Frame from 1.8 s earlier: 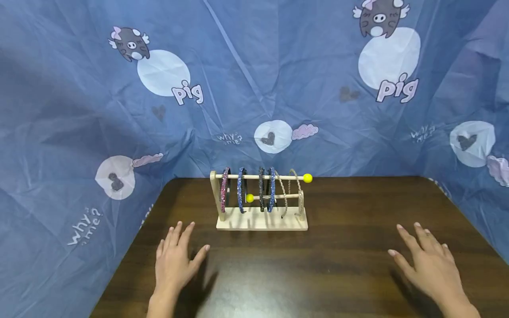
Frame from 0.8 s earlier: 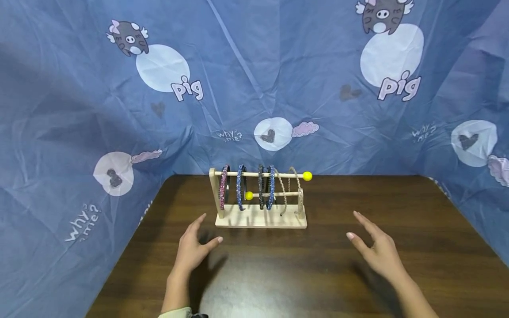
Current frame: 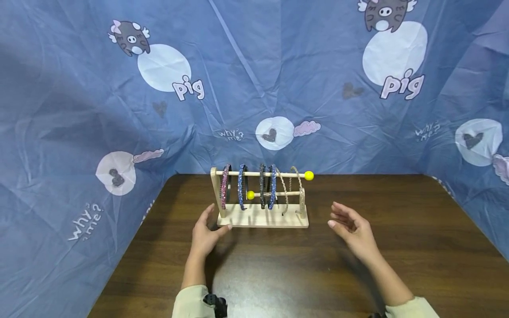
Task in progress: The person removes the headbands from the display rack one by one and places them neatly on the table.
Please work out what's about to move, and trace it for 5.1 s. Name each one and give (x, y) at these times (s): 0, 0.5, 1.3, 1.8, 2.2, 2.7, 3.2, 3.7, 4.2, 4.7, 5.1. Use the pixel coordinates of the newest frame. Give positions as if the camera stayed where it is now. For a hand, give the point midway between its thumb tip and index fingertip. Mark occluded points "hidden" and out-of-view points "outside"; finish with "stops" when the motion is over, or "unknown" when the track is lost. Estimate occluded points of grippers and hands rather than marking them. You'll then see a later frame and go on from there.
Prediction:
thin gold beaded headband: (297, 185) (297, 185) (297, 185) (297, 185) (297, 186) (296, 185) (300, 180) (306, 173) (314, 166) (327, 166) (335, 169)
right hand: (326, 210) (315, 203) (305, 195) (298, 197) (299, 199) (301, 194) (305, 187) (314, 181) (323, 176) (330, 175) (335, 178)

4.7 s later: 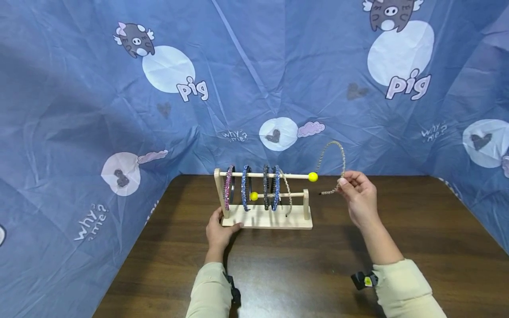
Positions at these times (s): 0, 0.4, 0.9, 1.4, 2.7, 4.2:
thin gold beaded headband: (332, 167) (339, 170) (351, 178) (350, 180) (338, 192) (333, 202)
right hand: (334, 176) (339, 180) (341, 186) (338, 189) (321, 202) (318, 201)

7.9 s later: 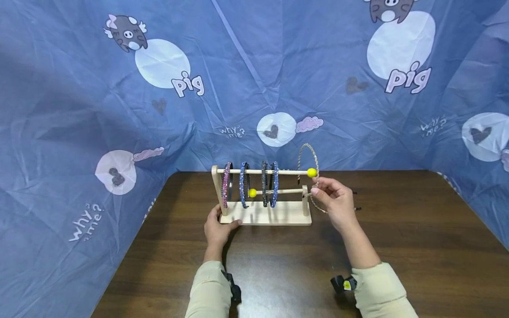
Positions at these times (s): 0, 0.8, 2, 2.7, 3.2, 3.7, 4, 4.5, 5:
twisted gold headband: (309, 170) (334, 173) (372, 184) (384, 187) (385, 192) (385, 195) (385, 197) (384, 200) (385, 201)
right hand: (308, 184) (327, 184) (355, 193) (364, 197) (366, 201) (365, 202) (363, 203) (363, 207) (365, 208)

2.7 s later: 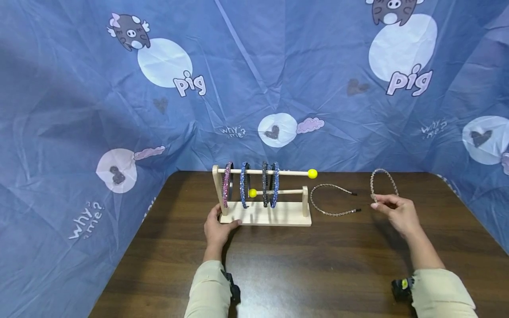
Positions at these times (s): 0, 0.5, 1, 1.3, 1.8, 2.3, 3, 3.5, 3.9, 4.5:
twisted gold headband: (384, 189) (385, 194) (385, 196) (386, 198) (384, 202) stops
right hand: (364, 198) (366, 202) (365, 204) (363, 204) (363, 209) (365, 210) (364, 202) (351, 199) (338, 200) (313, 200)

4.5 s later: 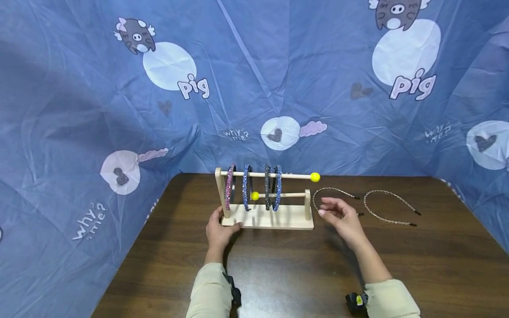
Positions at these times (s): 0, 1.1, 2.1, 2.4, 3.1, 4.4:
blue sparkly headband: (278, 187) (278, 187) (280, 185) (284, 182) (300, 180) (336, 174)
right hand: (316, 203) (280, 204) (276, 203) (281, 202) (295, 198) (327, 194)

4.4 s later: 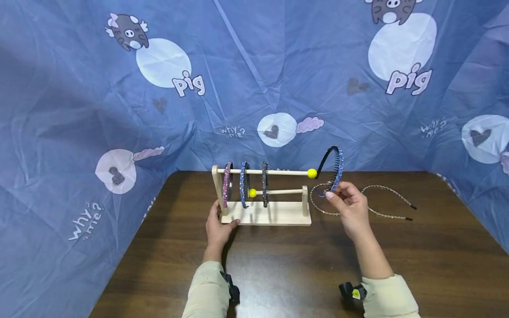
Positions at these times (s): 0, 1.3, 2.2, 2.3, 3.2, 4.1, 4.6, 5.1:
blue sparkly headband: (332, 170) (388, 185) (424, 195) (427, 196) (453, 208) (451, 214) (449, 220) (449, 220)
right hand: (324, 190) (372, 195) (404, 205) (407, 205) (428, 213) (427, 221) stops

